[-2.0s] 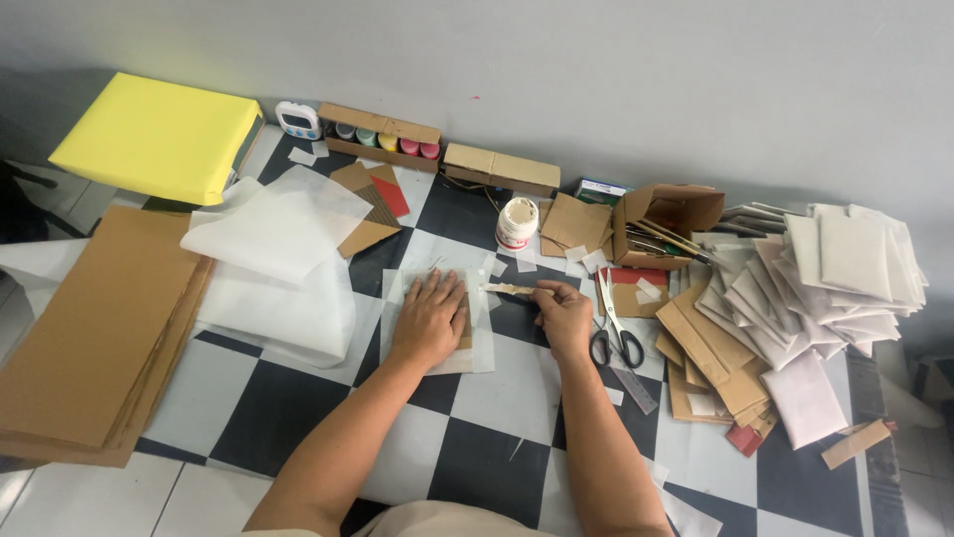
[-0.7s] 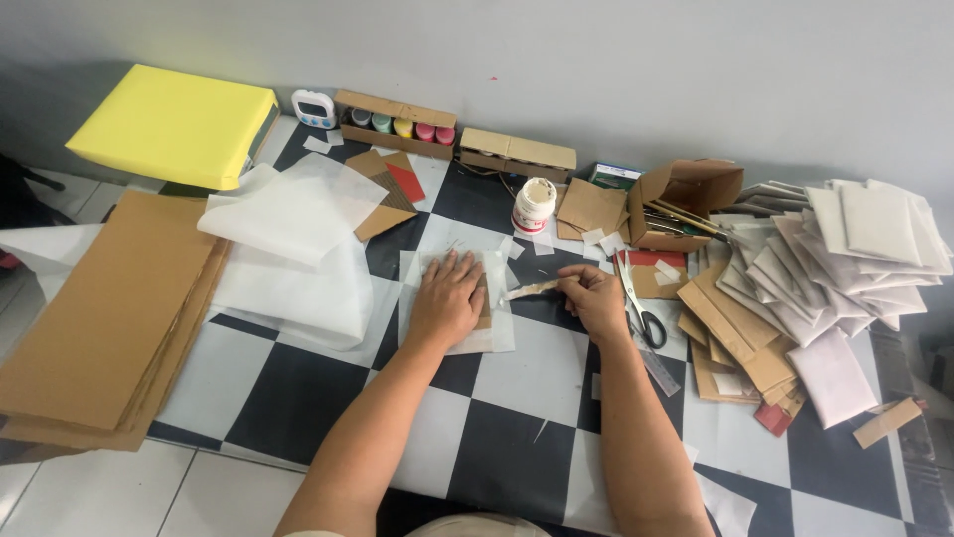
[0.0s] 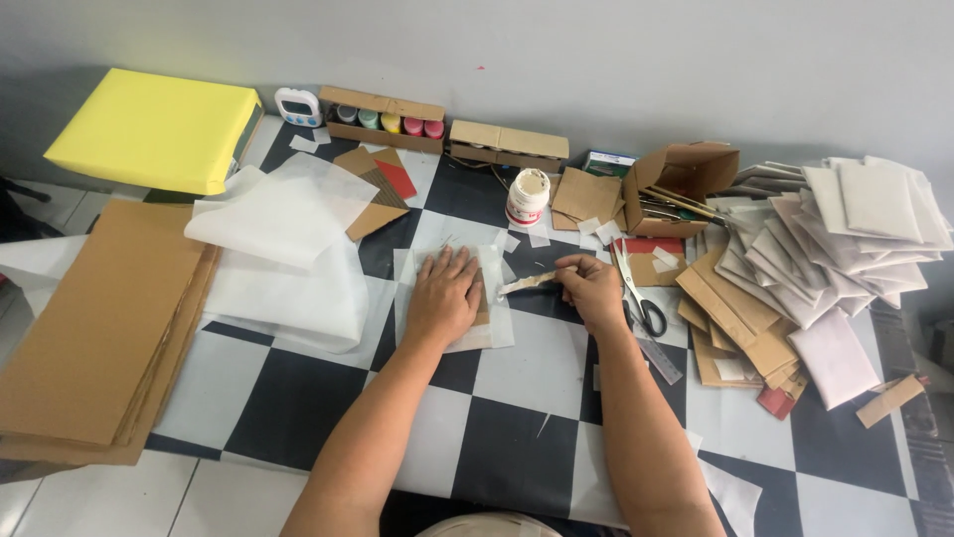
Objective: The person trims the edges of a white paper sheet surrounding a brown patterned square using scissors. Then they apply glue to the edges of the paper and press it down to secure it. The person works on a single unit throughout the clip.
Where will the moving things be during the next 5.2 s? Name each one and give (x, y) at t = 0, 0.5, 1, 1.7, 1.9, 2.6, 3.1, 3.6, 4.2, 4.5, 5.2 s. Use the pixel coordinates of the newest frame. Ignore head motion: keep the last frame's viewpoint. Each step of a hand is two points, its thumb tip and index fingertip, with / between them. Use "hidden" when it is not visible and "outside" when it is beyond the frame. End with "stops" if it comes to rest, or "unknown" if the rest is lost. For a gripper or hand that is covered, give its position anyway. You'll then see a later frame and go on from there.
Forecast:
wooden glue applicator stick: (534, 280) (536, 287) (533, 316) (533, 321) (533, 311) (537, 330) (539, 338) (538, 334) (542, 337) (539, 333) (535, 296)
right hand: (557, 275)/(557, 265) (558, 280)/(554, 269) (555, 300)/(550, 288) (550, 307)/(545, 295) (554, 299)/(551, 288) (564, 329)/(555, 320) (565, 334)/(557, 326) (571, 332)/(561, 323) (574, 334)/(564, 325) (571, 332)/(563, 324) (564, 304)/(558, 294)

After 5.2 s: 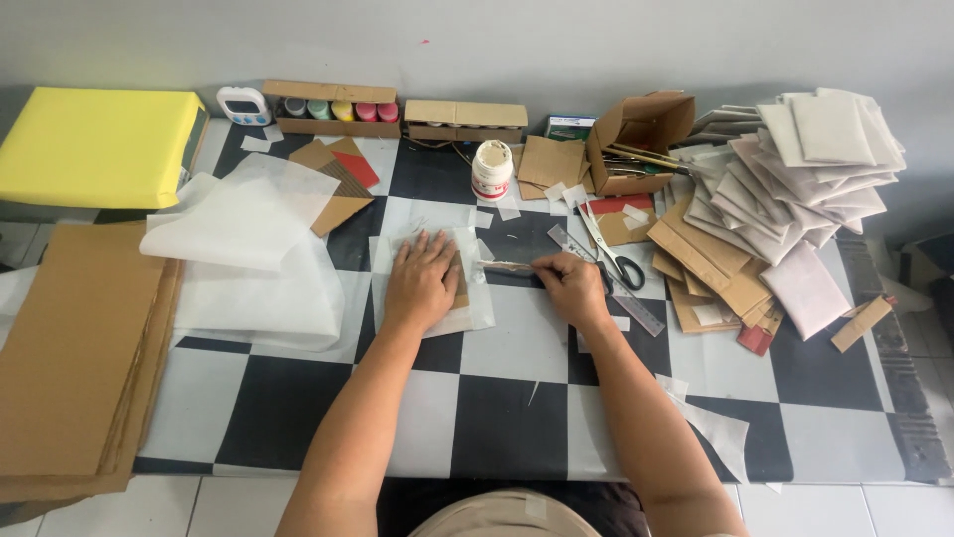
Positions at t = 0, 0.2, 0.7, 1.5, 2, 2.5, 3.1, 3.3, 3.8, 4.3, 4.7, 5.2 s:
wooden glue applicator stick: (511, 267) (514, 274) (512, 275) (509, 248) (511, 254) (510, 238) (512, 243) (513, 237) (507, 242) (512, 246) (511, 258) (508, 269)
right hand: (541, 271)/(533, 262) (544, 275)/(535, 268) (541, 278)/(531, 270) (535, 249)/(529, 243) (535, 253)/(529, 247) (538, 242)/(530, 234) (536, 244)/(528, 238) (539, 243)/(533, 234) (536, 244)/(531, 237) (535, 244)/(528, 238) (534, 252)/(527, 246) (534, 261)/(526, 255)

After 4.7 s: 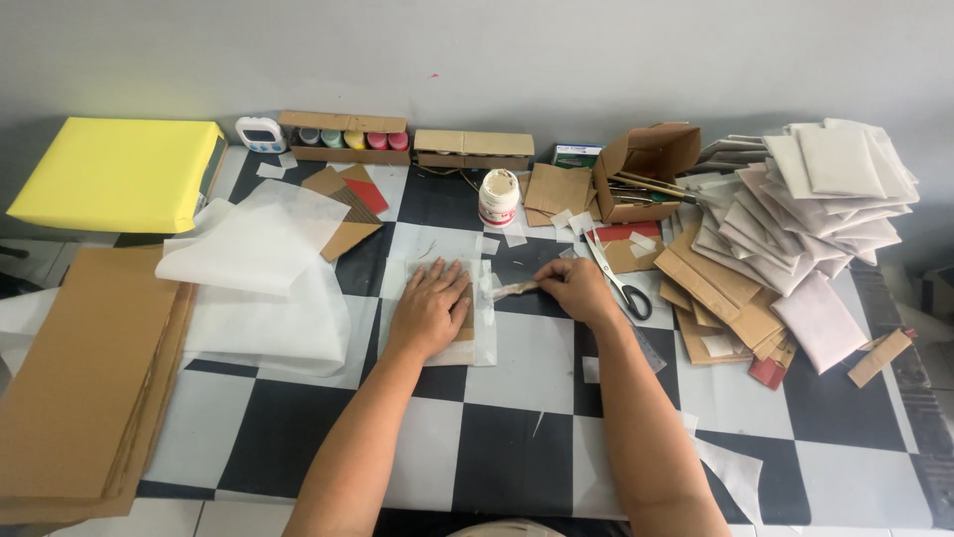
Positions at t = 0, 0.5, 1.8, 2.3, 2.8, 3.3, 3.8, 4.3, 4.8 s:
white paper sheet with brown patterned square: (441, 312) (441, 312) (463, 322) (425, 263) (422, 278) (419, 267) stops
wooden glue applicator stick: (519, 288) (516, 299) (551, 229) (517, 259) (511, 267) (516, 266) (507, 267) stops
left hand: (468, 298)/(469, 276) (469, 298)/(469, 276) (444, 286)/(434, 275) (382, 266)/(377, 257) (428, 273)/(433, 257) (444, 269)/(442, 249) stops
right hand: (542, 282)/(535, 276) (542, 291)/(534, 285) (568, 250)/(574, 243) (535, 267)/(529, 262) (538, 277)/(529, 265) (550, 272)/(540, 260) (535, 273)/(525, 262) (530, 272)/(517, 267) (526, 279)/(518, 269)

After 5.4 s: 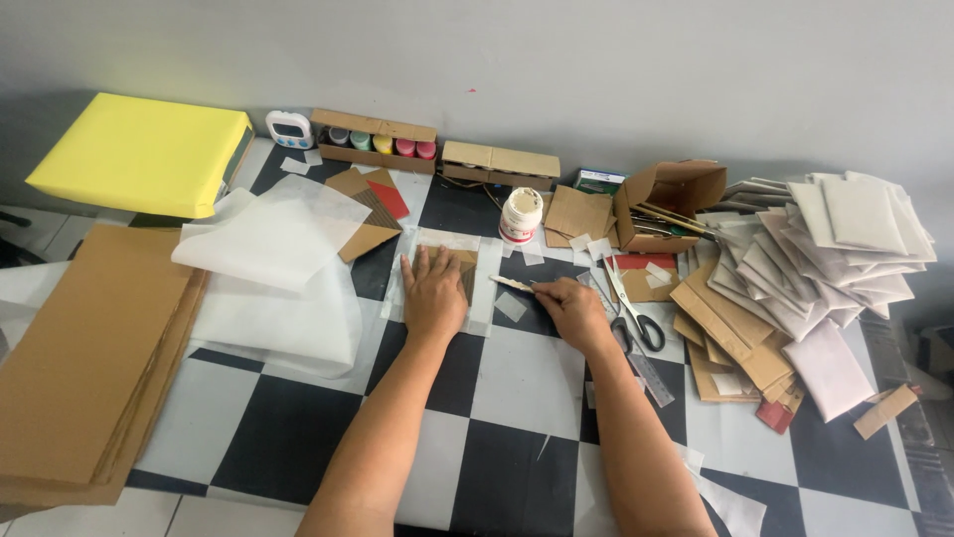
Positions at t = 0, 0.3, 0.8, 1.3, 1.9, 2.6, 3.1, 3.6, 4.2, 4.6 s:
white paper sheet with brown patterned square: (444, 280) (444, 280) (444, 280) (444, 280) (444, 280) (429, 224) (432, 210) (426, 208) (434, 210) (440, 210)
wooden glue applicator stick: (517, 285) (519, 288) (519, 287) (527, 273) (523, 284) (503, 291) (498, 291) (512, 287) (503, 292) (504, 294)
left hand: (455, 276)/(457, 257) (455, 276)/(457, 257) (454, 275)/(456, 257) (431, 281)/(431, 264) (413, 294)/(388, 312) (435, 262)/(429, 245) (440, 264)/(437, 247) (435, 263)/(432, 246) (441, 264)/(438, 248) (446, 264)/(443, 246)

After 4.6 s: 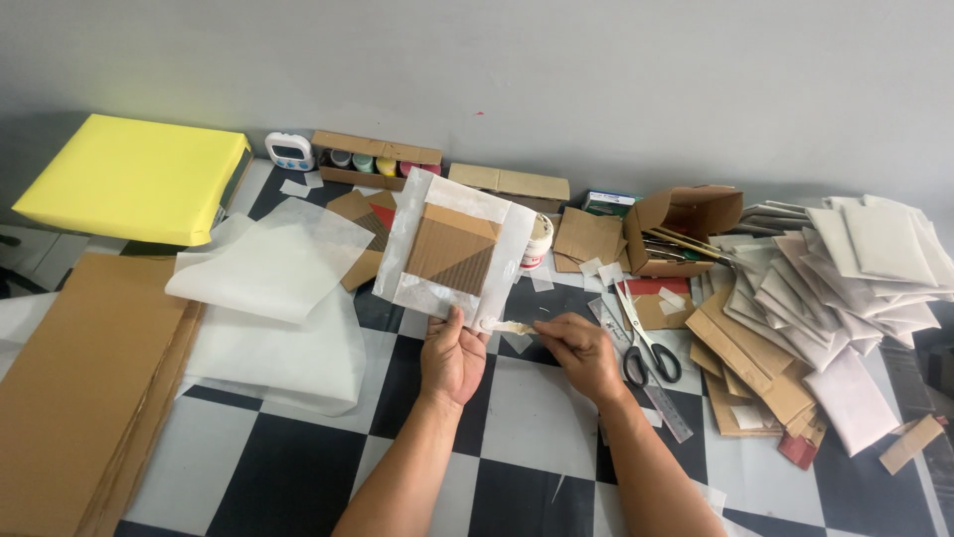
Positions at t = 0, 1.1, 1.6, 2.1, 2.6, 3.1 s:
white paper sheet with brown patterned square: (453, 251) (519, 261) (517, 259) (472, 300) (485, 322) (470, 316)
wooden glue applicator stick: (516, 328) (598, 277) (596, 285) (561, 287) (557, 303) (546, 307)
left hand: (454, 297)/(451, 278) (482, 305)/(484, 284) (479, 304)/(481, 289) (450, 328)/(457, 326) (485, 313)/(493, 294) (500, 304)/(505, 291)
right hand: (541, 336)/(532, 323) (610, 299)/(618, 285) (607, 304)/(615, 293) (586, 306)/(583, 295) (578, 312)/(571, 300) (568, 326)/(562, 313)

